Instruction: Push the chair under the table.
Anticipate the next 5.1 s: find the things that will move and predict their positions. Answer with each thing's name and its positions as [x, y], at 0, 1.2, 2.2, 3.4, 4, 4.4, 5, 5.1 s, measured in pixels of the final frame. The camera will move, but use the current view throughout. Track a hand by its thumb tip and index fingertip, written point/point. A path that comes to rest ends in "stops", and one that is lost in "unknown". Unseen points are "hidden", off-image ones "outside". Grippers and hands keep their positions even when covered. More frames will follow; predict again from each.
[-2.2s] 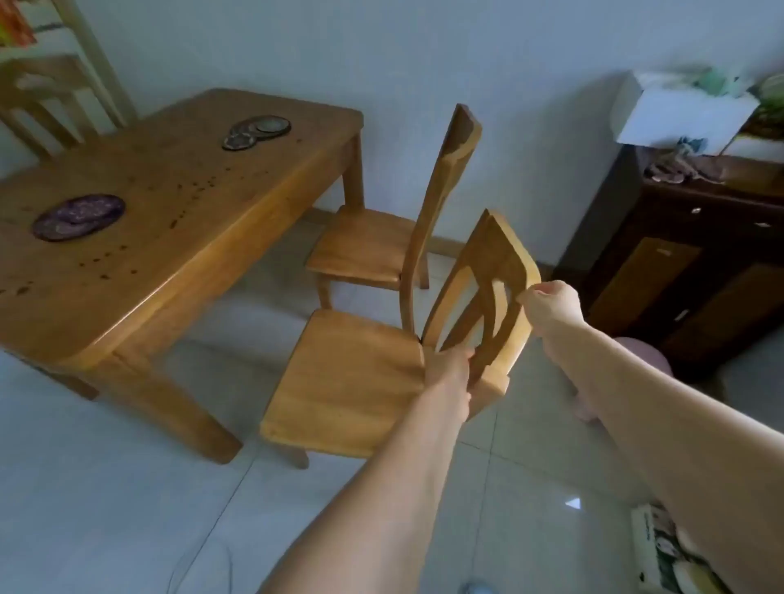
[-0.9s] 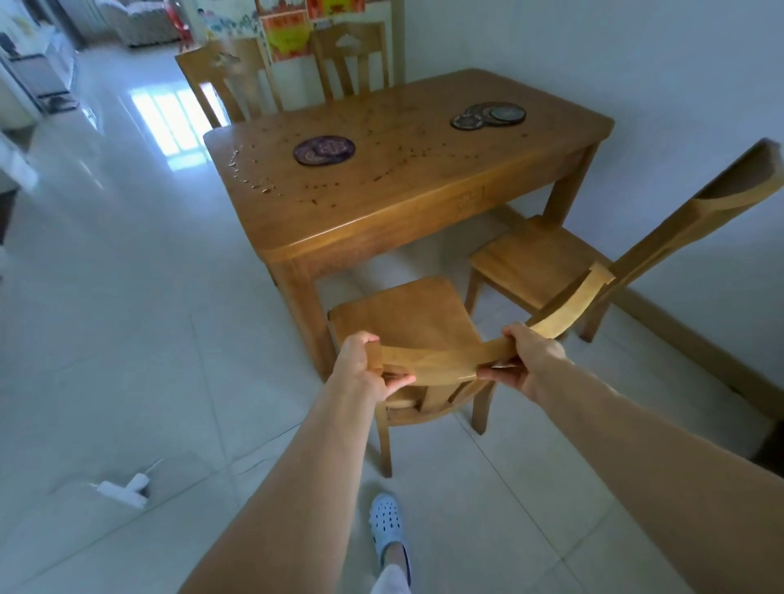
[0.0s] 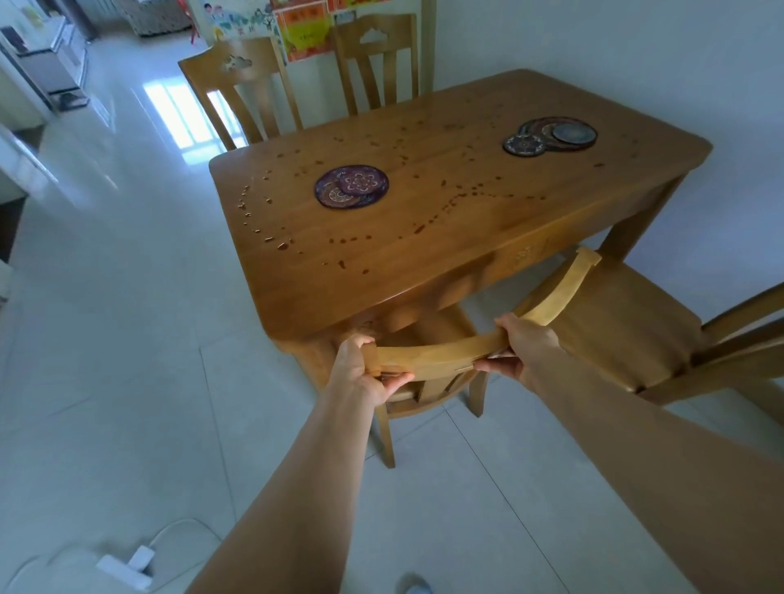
wooden dining chair: [435, 365] [428, 331] stops
wooden dining chair: [662, 337] [662, 337] [701, 309] [624, 294] [607, 263] [604, 253] [615, 238] [615, 243]
left hand: [383, 336]/[375, 348] [543, 291]/[539, 308] outside [701, 234]/[668, 254] [650, 189]/[628, 211] [642, 180]/[624, 201] [650, 173]/[645, 198] [660, 173]/[648, 196]
right hand: [490, 321]/[502, 331] [577, 298]/[573, 315] outside outside/[783, 240] [725, 180]/[722, 195] [714, 168]/[713, 186] [724, 170]/[712, 188] [724, 170]/[709, 187]

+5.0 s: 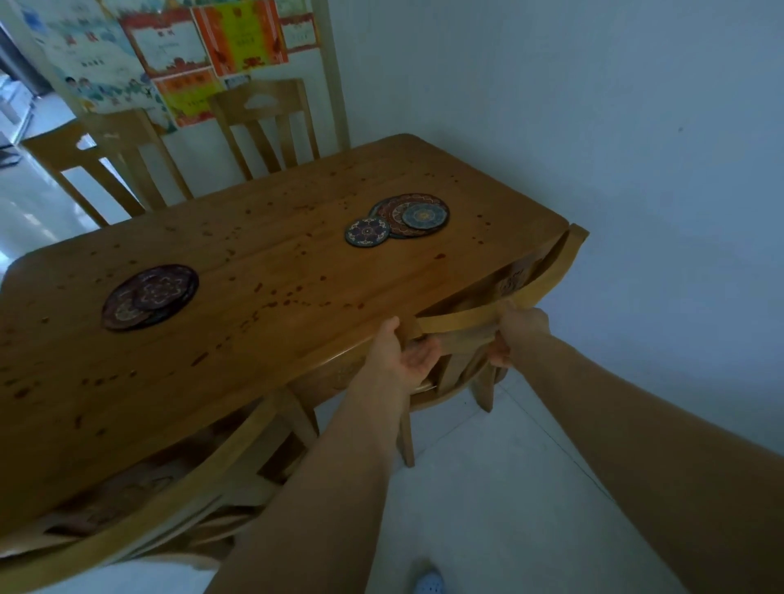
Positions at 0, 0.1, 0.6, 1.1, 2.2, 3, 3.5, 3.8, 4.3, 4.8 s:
left hand: [405, 316]/[417, 338] [399, 326]/[407, 343] [226, 451]/[257, 436] outside outside outside outside outside outside outside
right hand: [505, 302]/[504, 318] [489, 312]/[487, 325] [379, 392]/[351, 402] outside outside outside outside outside outside [1, 97]/[1, 100]

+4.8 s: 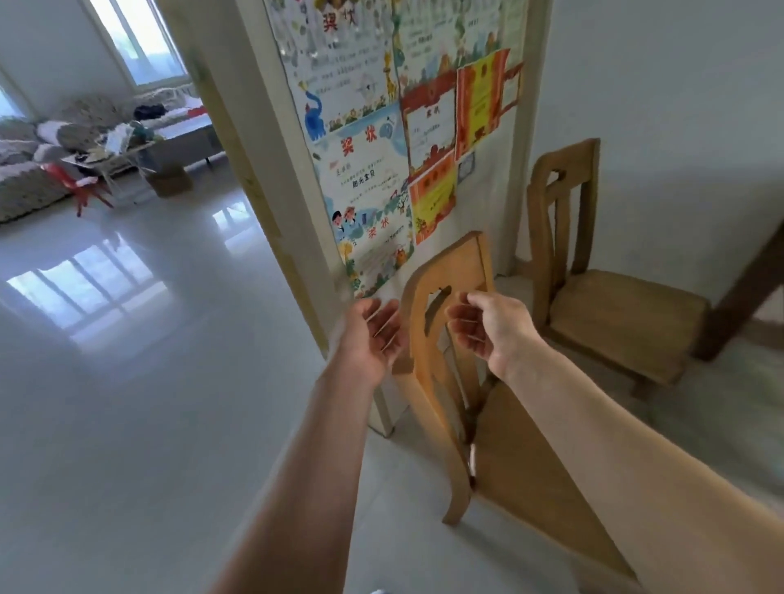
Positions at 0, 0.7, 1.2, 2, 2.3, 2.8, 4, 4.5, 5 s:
wooden dining chair: [484, 410] [517, 403] [541, 412] [644, 439] [688, 463] [721, 482] [732, 324] stops
wooden dining chair: [594, 282] [594, 282] [594, 282] [594, 282] [594, 282] [594, 282] [594, 282] [594, 282] [571, 244]
left hand: [380, 303]/[390, 302] [425, 309]/[424, 322] [452, 346]/[445, 338] [634, 404]/[614, 393] [713, 425]/[684, 417] outside/[753, 430] [625, 187]/[629, 191] [543, 150]/[548, 154] [562, 138]/[557, 154]
right hand: [471, 296]/[456, 301] [386, 355]/[408, 340] [435, 378]/[437, 360] [627, 453]/[627, 447] [717, 490]/[706, 474] outside [665, 205]/[668, 193] [577, 152]/[575, 151] [555, 153]/[552, 157]

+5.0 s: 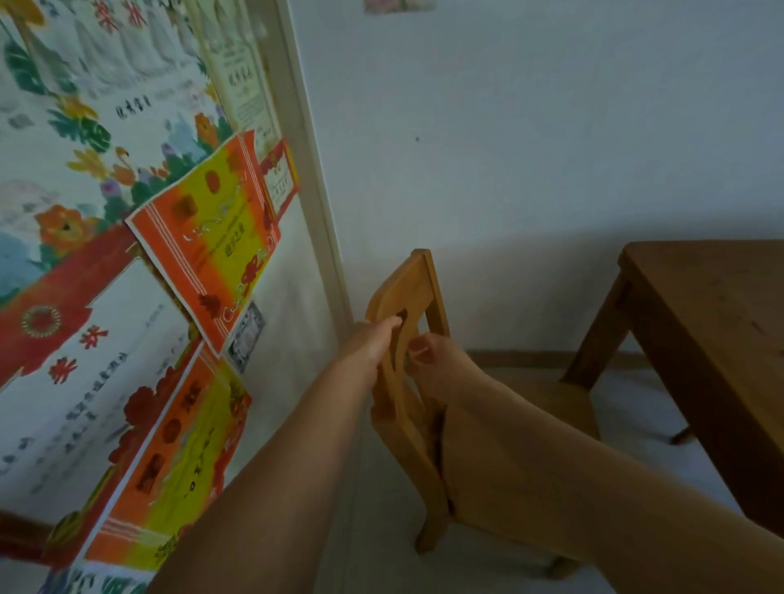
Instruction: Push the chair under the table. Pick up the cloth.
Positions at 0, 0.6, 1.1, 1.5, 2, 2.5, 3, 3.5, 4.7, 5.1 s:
wooden dining chair: [453, 423] [462, 407] [493, 415] [545, 419] [617, 426] [679, 422] [699, 424] [751, 464] [751, 464] hidden
left hand: [402, 314]/[400, 331] [388, 339]/[386, 338] [435, 384]/[433, 382] [525, 398]/[511, 389] [638, 394]/[604, 373] [718, 392]/[671, 371] [741, 374]/[682, 369] outside/[765, 443] unknown
right hand: [405, 357]/[400, 360] [369, 399]/[374, 368] [436, 441]/[429, 393] [531, 451]/[519, 421] [660, 449]/[649, 430] [747, 444]/[735, 429] [746, 441]/[747, 429] outside unknown

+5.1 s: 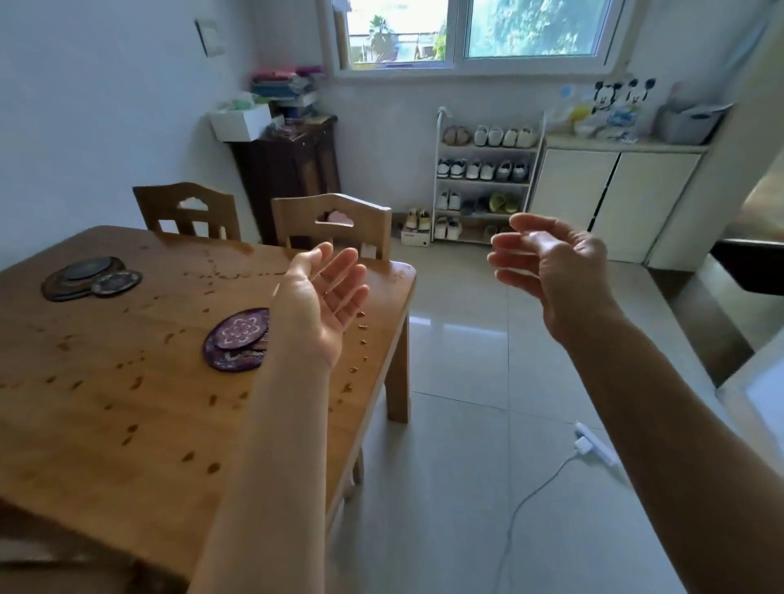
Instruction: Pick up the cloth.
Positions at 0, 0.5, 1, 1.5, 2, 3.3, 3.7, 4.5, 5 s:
brown cloth: hidden [288, 129] [288, 129] [288, 129] [288, 129] [288, 129] [288, 126] [282, 117] [271, 110]
left hand: [322, 253]/[337, 247] [395, 165]/[406, 161] [403, 118]/[409, 115] [400, 100]/[405, 95] [369, 98]/[372, 94] [275, 99]/[276, 98] [276, 113]/[277, 113] [273, 113]/[267, 112] [263, 96]/[261, 97]
right hand: [529, 239]/[510, 225] [525, 168]/[512, 156] [489, 118]/[481, 111] [465, 92]/[458, 87] [411, 90]/[405, 86] [300, 99]/[296, 99] [292, 118]/[289, 120] [270, 96]/[271, 100] [252, 79]/[258, 82]

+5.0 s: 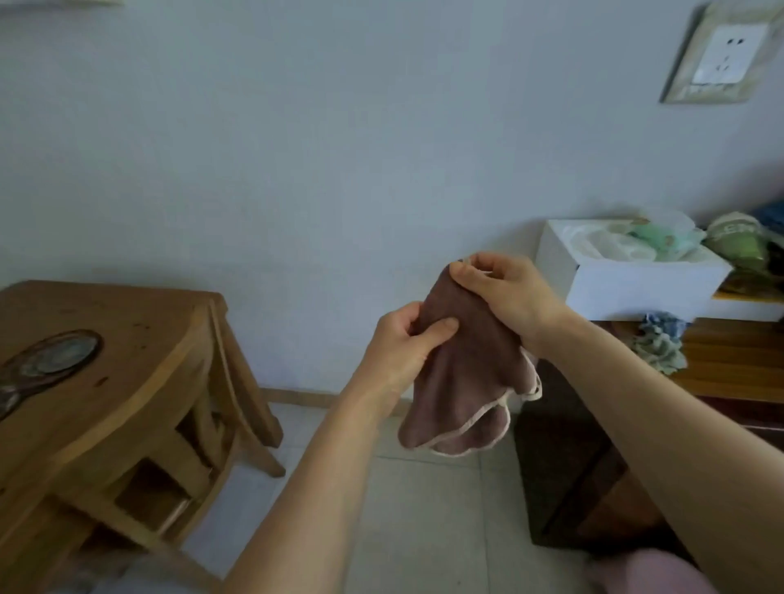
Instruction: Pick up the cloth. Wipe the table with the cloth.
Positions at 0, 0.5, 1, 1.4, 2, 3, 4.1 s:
brown cloth: [466, 367] [229, 393] [136, 436] [135, 380] [120, 304] [102, 397] [126, 379]
left hand: [455, 325]/[455, 320] [188, 333]/[202, 333] [53, 403]/[59, 392] [37, 355]/outside [38, 287]/[30, 274] [35, 402]/[38, 402] [34, 400]/[19, 414]
right hand: [449, 262]/[454, 282] [269, 341]/[265, 357] [137, 397]/[130, 395] [133, 315]/[154, 303] [128, 251]/[116, 253] [101, 357]/[105, 365] [88, 395]/[81, 386]

